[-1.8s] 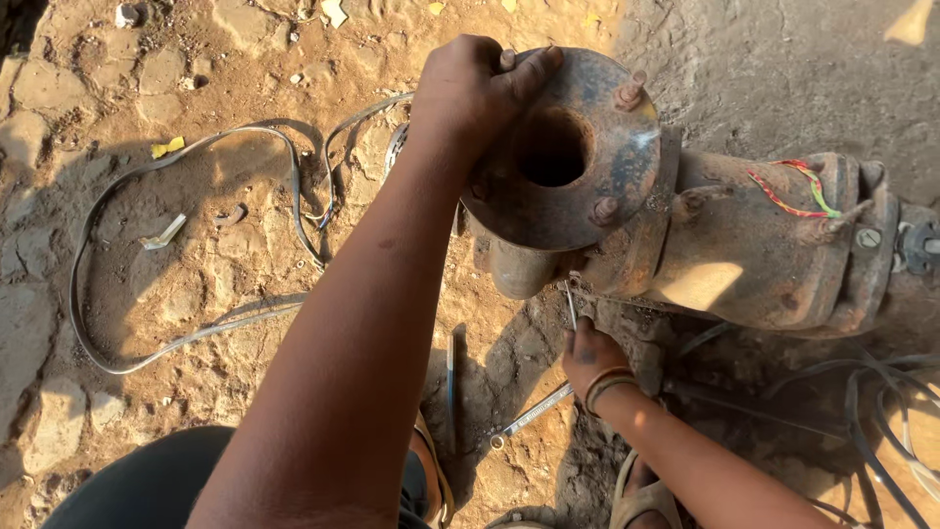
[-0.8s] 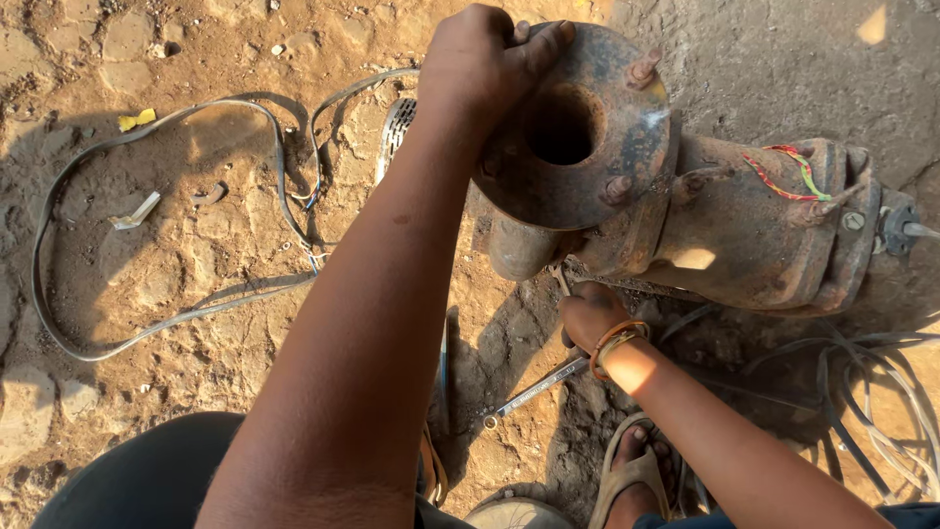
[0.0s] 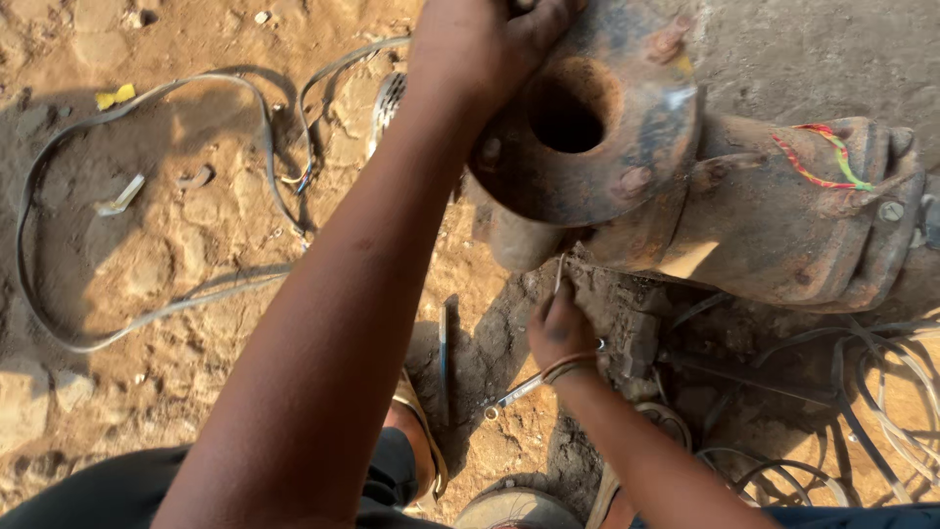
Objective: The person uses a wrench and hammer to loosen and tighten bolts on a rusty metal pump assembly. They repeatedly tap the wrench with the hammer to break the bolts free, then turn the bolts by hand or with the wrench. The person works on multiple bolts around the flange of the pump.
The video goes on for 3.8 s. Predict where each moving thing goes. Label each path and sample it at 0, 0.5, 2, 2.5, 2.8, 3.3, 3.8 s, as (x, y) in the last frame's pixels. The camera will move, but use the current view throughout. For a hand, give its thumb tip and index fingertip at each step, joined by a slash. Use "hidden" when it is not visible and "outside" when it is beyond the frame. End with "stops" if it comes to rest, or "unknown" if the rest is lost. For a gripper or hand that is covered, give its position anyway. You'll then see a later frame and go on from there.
small silver open-ended wrench: (558, 282) (559, 297) (569, 273) (542, 361) (577, 290) (566, 272) (542, 329)
right hand: (547, 297)/(554, 294) (557, 321)/(566, 320) (561, 287)/(565, 289) (530, 369)/(547, 350) (567, 314)/(564, 323) (559, 292)/(554, 300) (534, 342)/(543, 332)

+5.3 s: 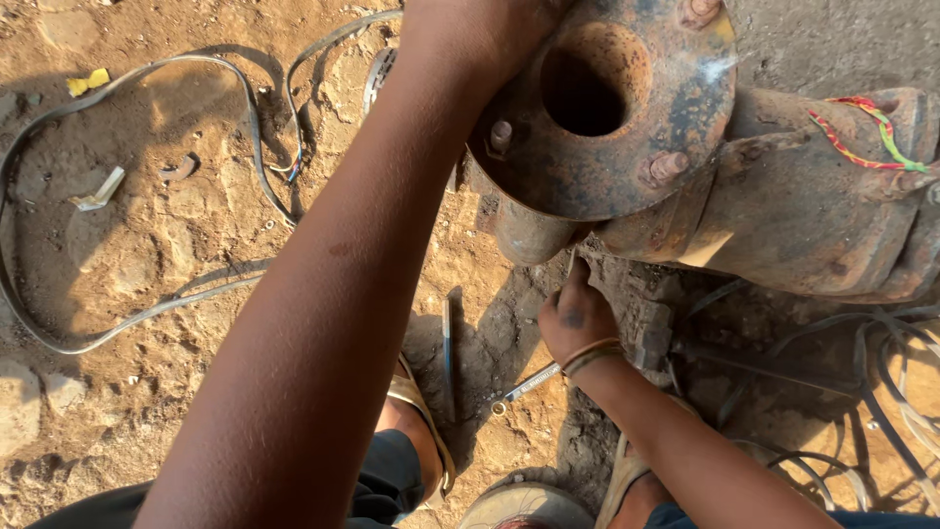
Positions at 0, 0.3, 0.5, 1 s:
small silver open-ended wrench: (571, 267) (563, 303) (575, 302) hidden
right hand: (559, 290)/(585, 256) (556, 318)/(572, 313) (567, 313)/(586, 324) (577, 226)/(577, 226)

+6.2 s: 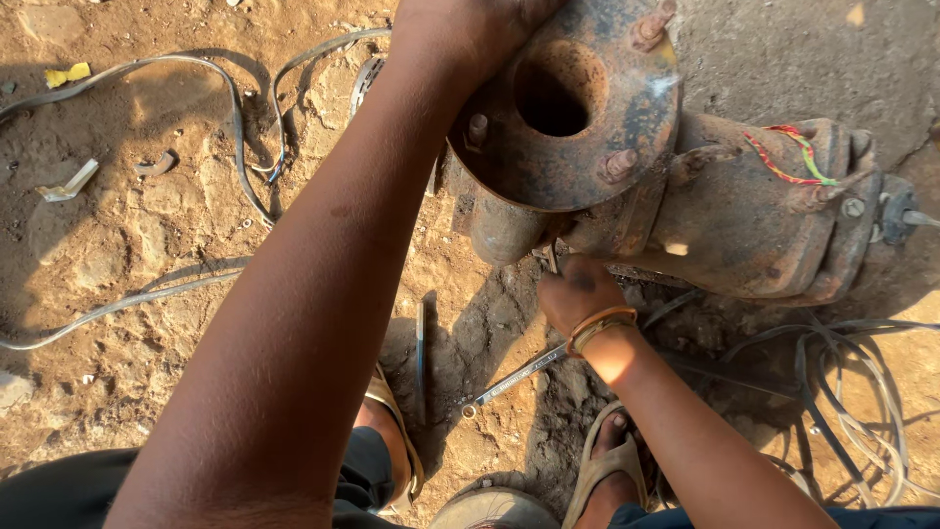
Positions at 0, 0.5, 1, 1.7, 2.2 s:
small silver open-ended wrench: (555, 262) (542, 266) (549, 280) (514, 360) (514, 360)
right hand: (560, 282)/(570, 291) (528, 297)/(538, 300) (538, 303)/(549, 302) (545, 238)/(543, 242) (535, 234)/(537, 232)

